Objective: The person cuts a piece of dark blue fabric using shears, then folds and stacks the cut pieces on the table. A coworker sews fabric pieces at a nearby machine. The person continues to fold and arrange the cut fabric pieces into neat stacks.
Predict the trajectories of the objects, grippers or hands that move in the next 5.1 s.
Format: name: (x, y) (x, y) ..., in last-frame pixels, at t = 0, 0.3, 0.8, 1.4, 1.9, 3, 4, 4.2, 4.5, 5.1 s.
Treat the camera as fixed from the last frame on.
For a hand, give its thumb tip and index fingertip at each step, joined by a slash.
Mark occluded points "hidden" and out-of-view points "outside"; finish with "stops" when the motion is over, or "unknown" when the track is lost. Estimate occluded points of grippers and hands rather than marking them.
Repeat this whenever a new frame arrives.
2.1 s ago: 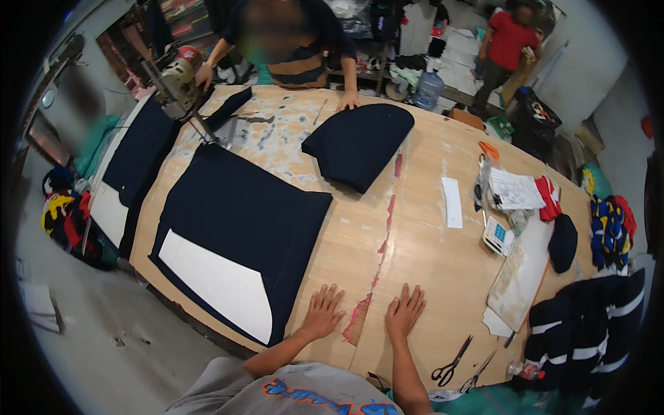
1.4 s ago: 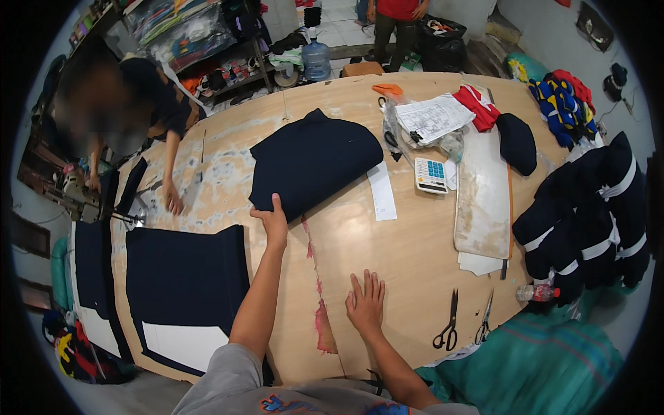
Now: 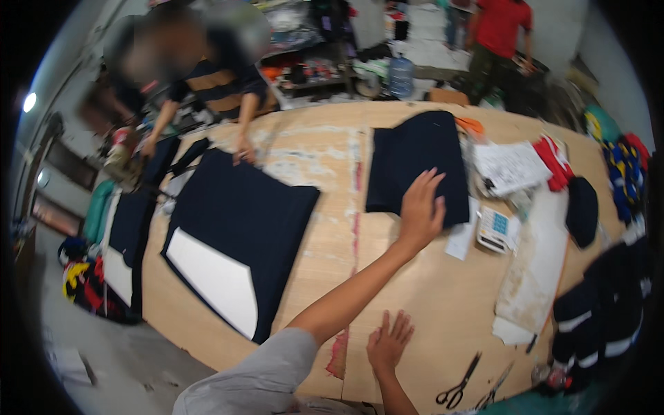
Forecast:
left hand: (439, 199)/(440, 176) (418, 185)/(409, 164) (402, 207)/(397, 185) (351, 312)/(349, 291) (291, 348)/(285, 330) (223, 343)/(216, 324) (178, 273)/(180, 265) (173, 235)/(173, 231) (179, 231)/(180, 229) (179, 231)/(179, 230)
right hand: (378, 331)/(389, 313) (381, 332)/(390, 313) (376, 331)/(386, 313) (379, 332)/(388, 313) (391, 317)/(398, 300) unknown

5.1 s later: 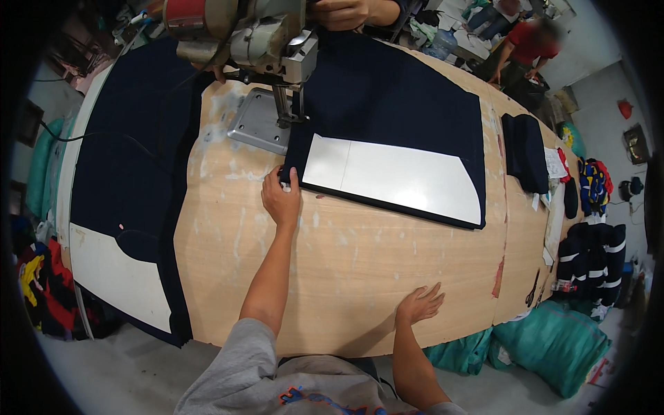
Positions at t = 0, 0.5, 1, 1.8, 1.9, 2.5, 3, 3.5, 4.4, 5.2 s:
left hand: (292, 170)/(281, 168) (292, 171)/(283, 172) (290, 171)/(282, 172) (311, 156)/(290, 167) (313, 156)/(295, 164) (321, 161)/(299, 162) (299, 168)/(281, 158) (298, 180)/(292, 162) stops

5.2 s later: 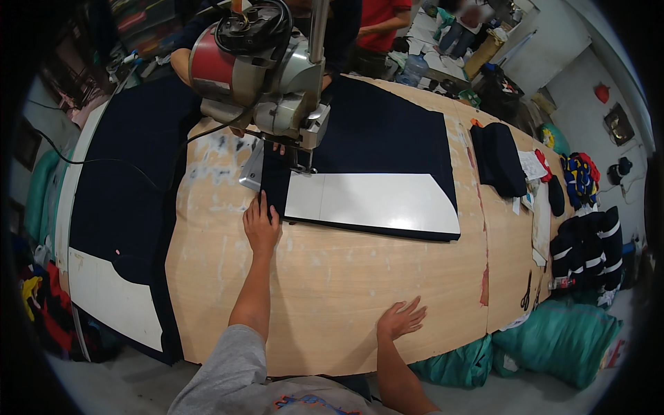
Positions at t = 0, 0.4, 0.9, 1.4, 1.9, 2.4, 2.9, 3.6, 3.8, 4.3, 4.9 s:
white paper pattern template: (373, 202) (373, 202) (373, 202) (373, 202) (373, 202) (372, 206) (366, 268) (501, 298) (526, 286) (519, 254) (519, 254)
left hand: (272, 207)/(263, 192) (271, 207)/(263, 192) (271, 207)/(263, 193) (270, 207)/(263, 192) (270, 196)/(259, 193) (271, 196)/(260, 193) (276, 190)/(265, 193) (271, 185)/(254, 185) (275, 185)/(257, 185) (274, 185)/(255, 185) (271, 192)/(253, 192)

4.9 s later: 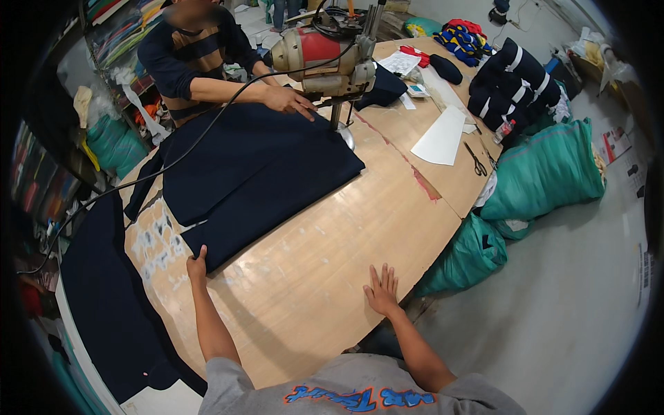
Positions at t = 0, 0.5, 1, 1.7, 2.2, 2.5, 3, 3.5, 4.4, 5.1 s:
long stack of dark blue fabric panels: (282, 203) (267, 253) (253, 296) (316, 290) (352, 258) (343, 254) (319, 244) (318, 241) (325, 244) (296, 226)
left hand: (205, 245)/(196, 255) (230, 340)/(223, 350) (231, 382)/(225, 386) (253, 344)/(241, 348) (288, 318)/(273, 326) (275, 314)/(261, 323) (252, 298)/(241, 309) (253, 295)/(244, 306) (249, 293)/(237, 303) (218, 280)/(210, 289)
right hand: (365, 287)/(374, 266) (353, 268)/(351, 258) (274, 231)/(290, 215) (378, 237)/(381, 228) (407, 208)/(408, 199) (399, 200)/(397, 192) (383, 194)/(386, 188) (384, 194)/(387, 187) (386, 198)/(389, 189) (355, 179)/(365, 173)

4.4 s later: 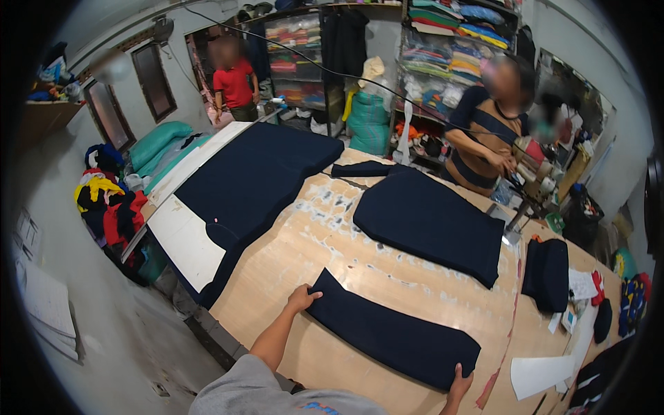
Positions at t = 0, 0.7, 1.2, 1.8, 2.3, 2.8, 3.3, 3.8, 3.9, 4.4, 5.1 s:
long stack of dark blue fabric panels: (394, 337) (400, 306) (404, 297) stops
dark blue fabric panel: hidden hidden hidden (401, 301) (402, 304) (366, 359) (356, 366) stops
left hand: (323, 294)/(309, 287) (322, 265)/(311, 261) (321, 258)/(311, 253) (307, 264)/(304, 268) (300, 266)/(299, 274) (271, 322)/(269, 325) (271, 326)/(267, 322) (306, 338)/(304, 321) (301, 337)/(299, 320) (287, 330)/(284, 313) (295, 306)/(298, 299)
right hand: (460, 364)/(469, 363) (463, 330)/(473, 335) (468, 323)/(476, 330) (467, 343)/(465, 349) (478, 356)/(478, 360) (435, 405)/(435, 409) outside (410, 383)/(426, 373) (413, 387)/(429, 378) (430, 398)/(445, 390) (457, 374)/(464, 368)

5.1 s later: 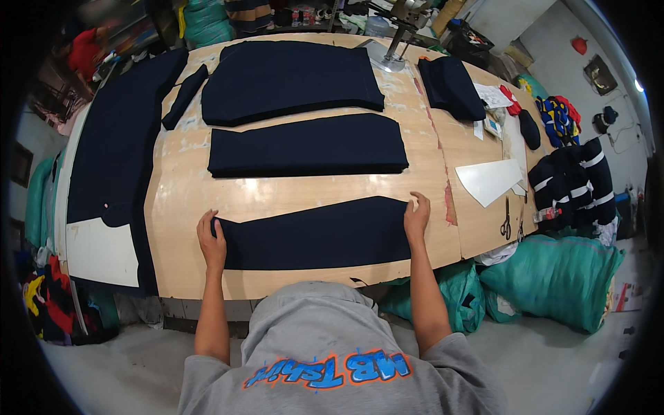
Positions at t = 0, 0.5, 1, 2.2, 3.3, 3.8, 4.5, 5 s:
dark blue fabric panel: hidden (303, 147) (302, 147) (313, 114) (270, 196) (283, 242) (355, 253) (386, 291)
left hand: (217, 221)/(216, 212) (231, 173)/(231, 164) (225, 167)/(225, 163) (225, 67)/(231, 61) (72, 155)/(76, 148) (120, 257)/(118, 248) (213, 285)/(214, 275) (258, 309)/(253, 289)
right hand: (411, 202)/(414, 193) (388, 173)/(386, 163) (375, 169)/(369, 159) (387, 169)/(387, 148) (436, 221)/(429, 204) (506, 219)/(502, 207) unknown

